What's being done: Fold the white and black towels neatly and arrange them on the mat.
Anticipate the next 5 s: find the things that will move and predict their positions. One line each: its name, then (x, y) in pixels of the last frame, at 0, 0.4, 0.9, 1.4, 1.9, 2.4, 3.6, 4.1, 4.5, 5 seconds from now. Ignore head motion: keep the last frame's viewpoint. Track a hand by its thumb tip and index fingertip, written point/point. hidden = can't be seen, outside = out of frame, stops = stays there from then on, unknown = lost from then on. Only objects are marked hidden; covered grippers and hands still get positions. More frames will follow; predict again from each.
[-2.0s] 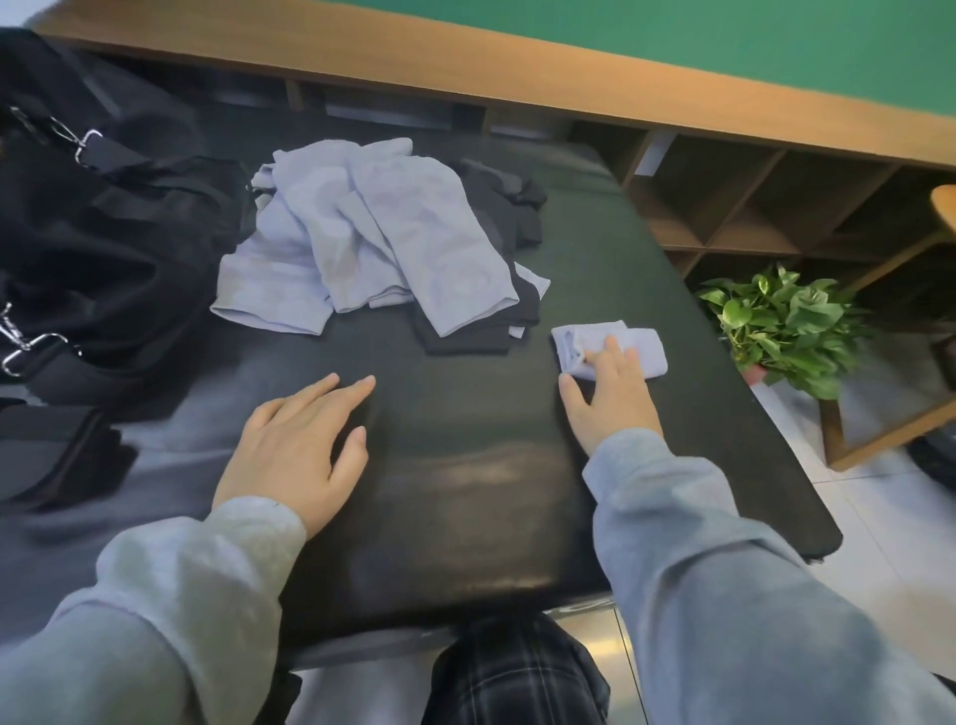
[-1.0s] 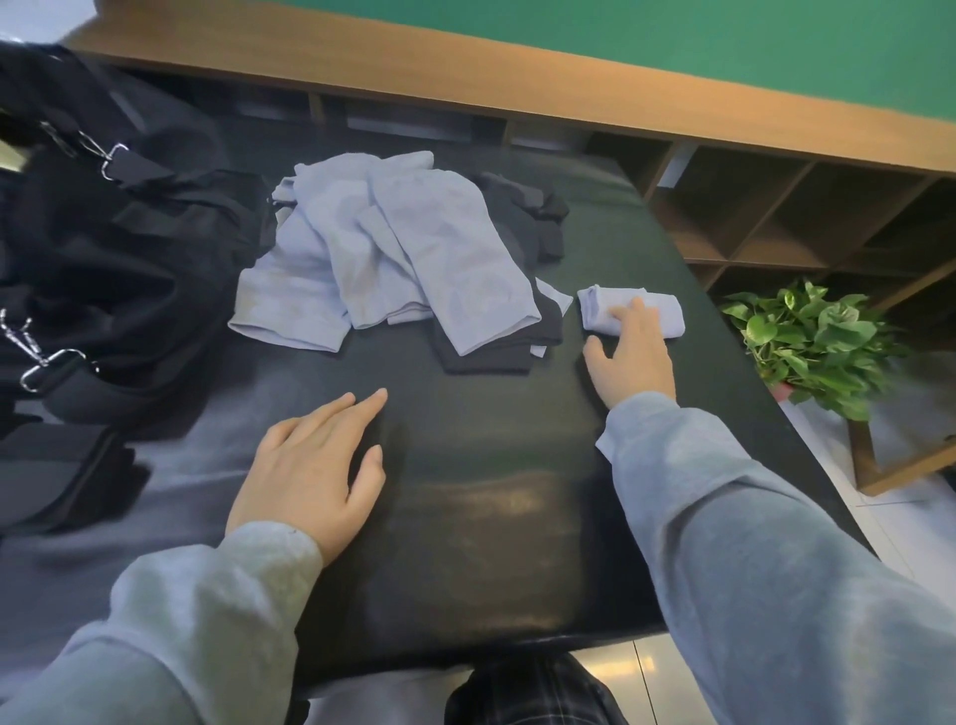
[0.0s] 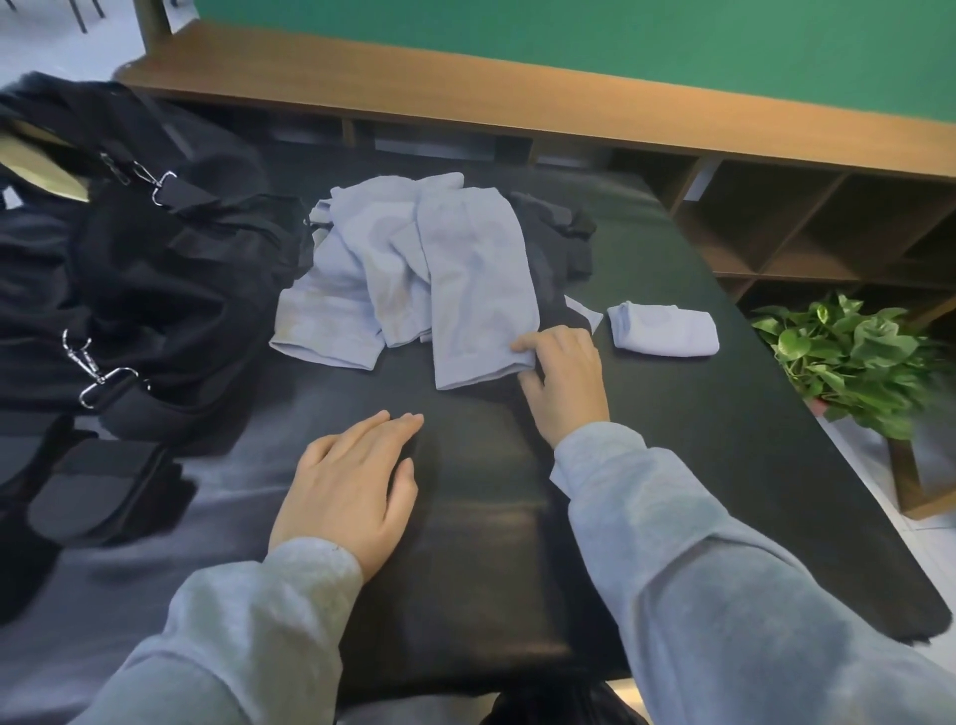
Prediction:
white towel: (478, 284) (462, 321) (461, 404) (446, 444) (451, 437) (453, 430) (451, 422) (450, 441) (450, 435) (448, 422)
left hand: (399, 460)/(414, 424) (407, 469)/(404, 395) (399, 517)/(413, 480) (393, 531)/(407, 520) (388, 487)/(387, 487) (391, 466)/(385, 462) (390, 500)/(408, 454) (394, 475)/(374, 446) (369, 473)/(388, 451) (413, 490)/(419, 429)
right hand: (529, 373)/(516, 350) (486, 418)/(481, 409) (471, 492)/(468, 466) (501, 516)/(500, 513) (510, 484)/(514, 504) (509, 469)/(515, 481) (496, 506)/(482, 463) (494, 480)/(513, 454) (510, 470)/(502, 469) (497, 487)/(494, 429)

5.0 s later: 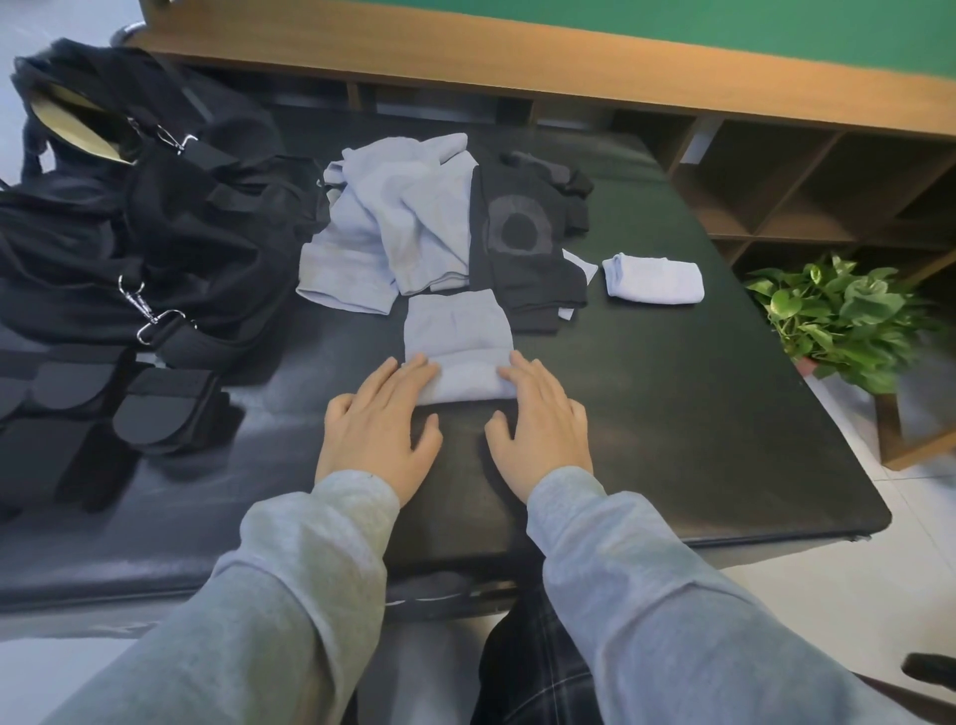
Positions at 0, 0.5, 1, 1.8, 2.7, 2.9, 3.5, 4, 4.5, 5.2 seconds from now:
white towel: (459, 350) (459, 358) (462, 383) (469, 385) (461, 374) (481, 377) (648, 360) (673, 338) (665, 319) (668, 321)
left hand: (428, 413)/(432, 362) (398, 405)/(420, 363) (403, 391)/(391, 357) (444, 424)/(452, 400) (453, 408)/(432, 341) (444, 419)/(442, 340) (457, 404)/(451, 340) (454, 419)/(446, 380) (448, 423)/(443, 389) (430, 378)/(430, 357)
right hand: (501, 412)/(497, 364) (509, 413)/(496, 378) (508, 393)/(516, 380) (504, 399)/(497, 375) (498, 413)/(491, 377) (468, 424)/(448, 378) (632, 382)/(637, 350) (630, 349)/(662, 338) (619, 333)/(645, 324) (498, 373)/(506, 354)

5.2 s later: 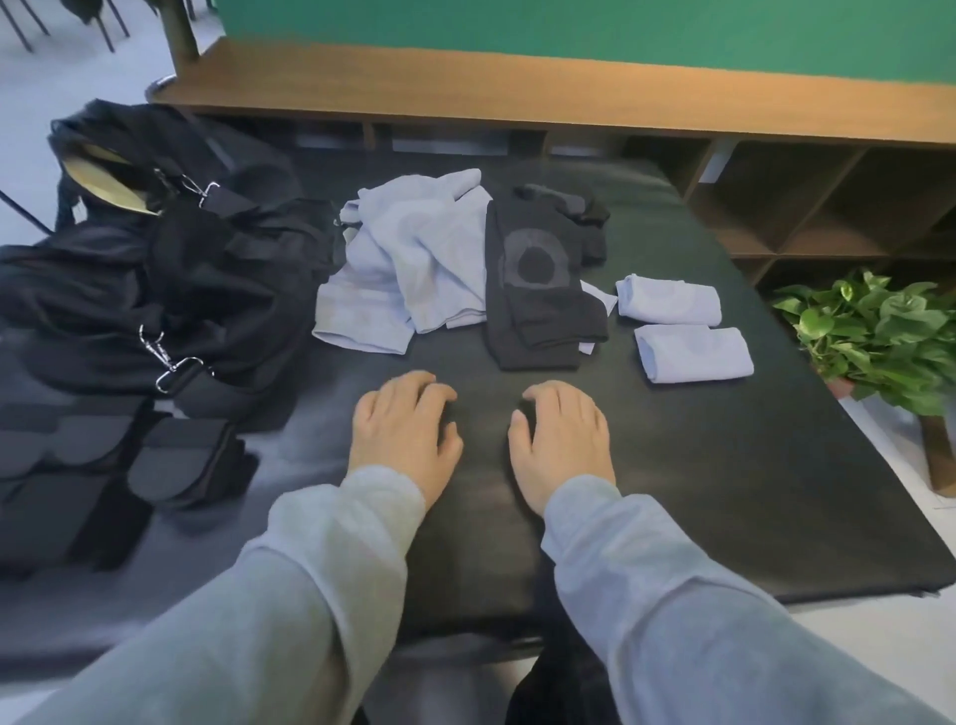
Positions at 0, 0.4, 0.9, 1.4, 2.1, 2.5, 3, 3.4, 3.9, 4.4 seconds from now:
white towel with ring pattern: (418, 251) (418, 251) (409, 239) (397, 295) (409, 385) (405, 378) (426, 426) (427, 432) (428, 424) (429, 424)
left hand: (448, 421)/(448, 398) (424, 340)/(421, 288) (413, 303)/(412, 249) (386, 389)/(396, 330) (408, 482)/(413, 417) (408, 466)/(427, 430) (424, 510)/(444, 484) (431, 516)/(414, 479) (396, 462)/(388, 470) (377, 458)/(366, 476)
right hand: (518, 413)/(526, 392) (523, 412)/(526, 396) (521, 414)/(524, 396) (522, 411)/(523, 398) (517, 413)/(520, 376) (463, 478)/(485, 389) (481, 495)/(466, 431) (490, 499)/(477, 484) (496, 453)/(504, 482) (502, 432)/(519, 467)

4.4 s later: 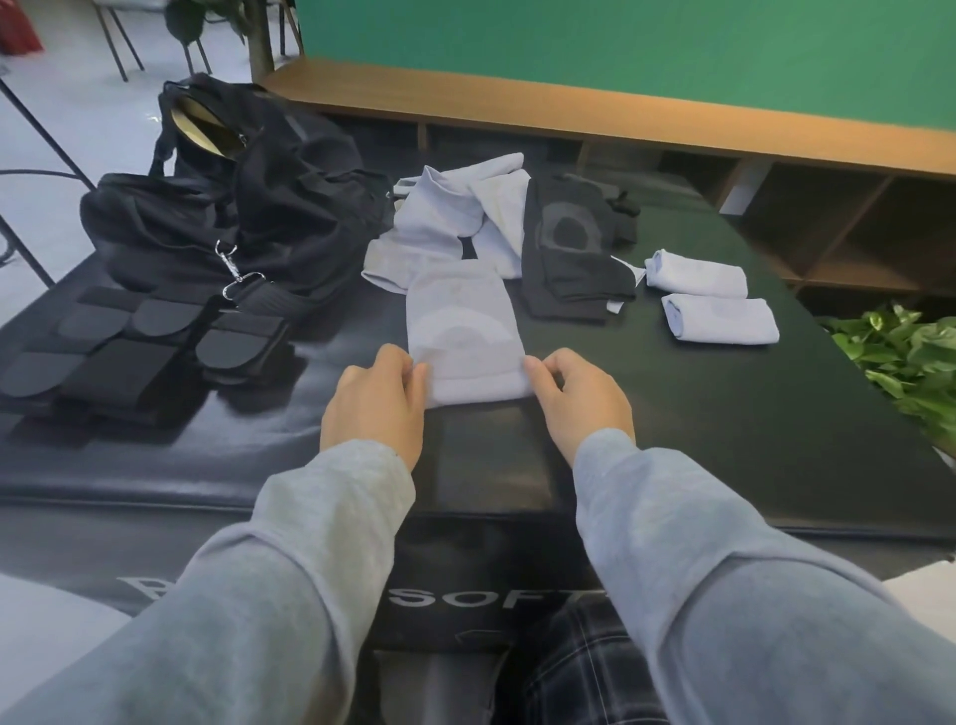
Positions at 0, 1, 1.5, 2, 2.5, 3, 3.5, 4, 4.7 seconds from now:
white towel with ring pattern: (466, 336) (464, 332) (476, 335) (476, 352) (476, 349) (477, 346) (478, 339) (484, 355) (482, 376)
left hand: (416, 362)/(403, 382) (444, 389)/(442, 347) (429, 377)/(426, 349) (432, 366)/(403, 353) (427, 367)/(426, 354) (428, 372)/(431, 358) (415, 379)/(433, 339) (420, 355)/(418, 349) (415, 368)/(423, 356)
right hand: (532, 357)/(547, 392) (509, 388)/(498, 345) (519, 377)/(518, 381) (517, 368)/(543, 344) (517, 371)/(523, 378) (522, 373)/(523, 377) (523, 386)/(507, 344) (526, 357)/(537, 345) (539, 358)/(529, 360)

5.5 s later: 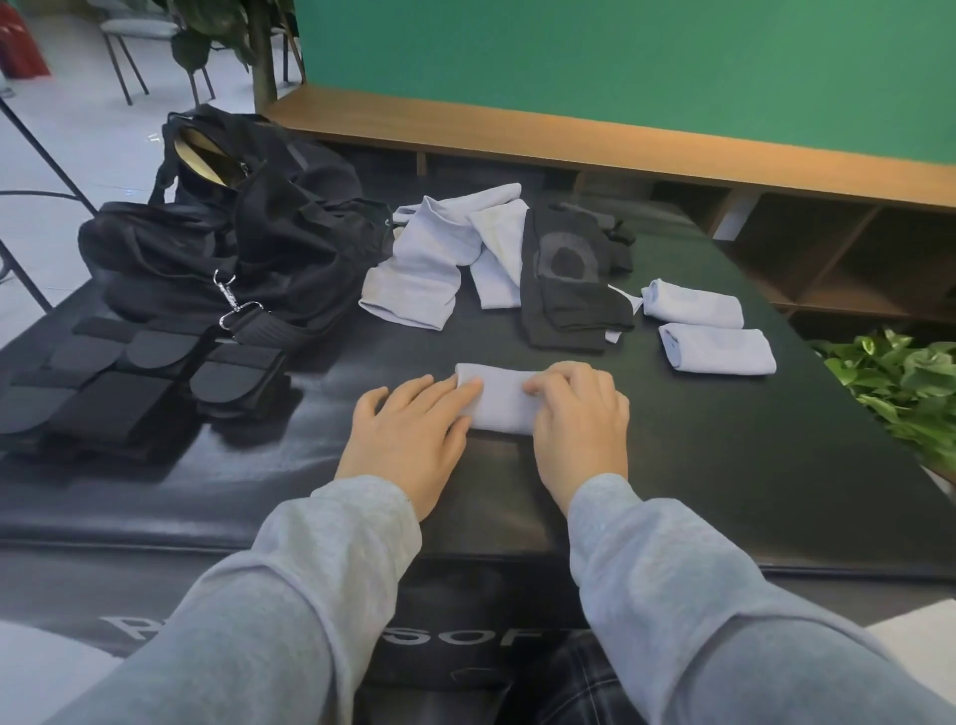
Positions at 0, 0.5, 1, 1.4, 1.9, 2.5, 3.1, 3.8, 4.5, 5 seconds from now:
white towel with ring pattern: (505, 399) (537, 415) (701, 414) (735, 400) (738, 389) stops
left hand: (459, 419)/(472, 395) (456, 405)/(468, 362) (457, 410)/(463, 365) (456, 409)/(462, 365) (462, 414)/(461, 371) (462, 408)/(459, 368) (454, 382)/(446, 332) (437, 346)/(439, 319) (467, 352)/(457, 324) (464, 347)/(444, 319)
right hand: (553, 413)/(531, 394) (554, 432)/(532, 420) (718, 432)/(691, 396) (710, 411)/(711, 410) (713, 402)/(729, 383) (537, 395)/(556, 365) (550, 388)/(560, 365) (561, 388)/(561, 369) stops

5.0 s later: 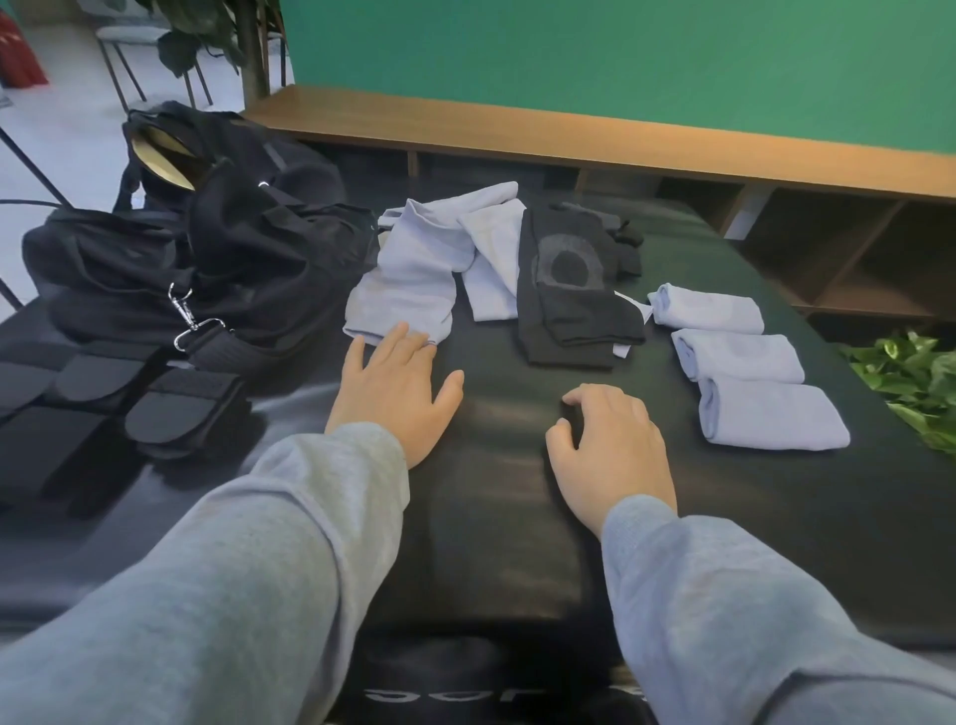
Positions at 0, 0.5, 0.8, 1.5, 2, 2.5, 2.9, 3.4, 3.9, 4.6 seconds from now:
white towel: (409, 280) (417, 304) (422, 327) (440, 402) (455, 409) (461, 402) (466, 396) stops
left hand: (454, 367)/(432, 335) (472, 421)/(460, 370) (488, 447)/(476, 396) (455, 506)/(463, 464) (446, 508)/(462, 474) (427, 457)/(431, 456) (429, 415)/(407, 438) (413, 412)/(401, 400) (374, 455)/(423, 434) (466, 442)/(437, 410)
right hand: (566, 414)/(564, 390) (568, 415)/(565, 392) (549, 426)/(545, 392) (517, 490)/(493, 461) (520, 488)/(516, 489) (523, 470)/(523, 489) (526, 439)/(539, 480) (529, 435)/(539, 479) (545, 459)/(515, 431) (508, 463)/(505, 413)

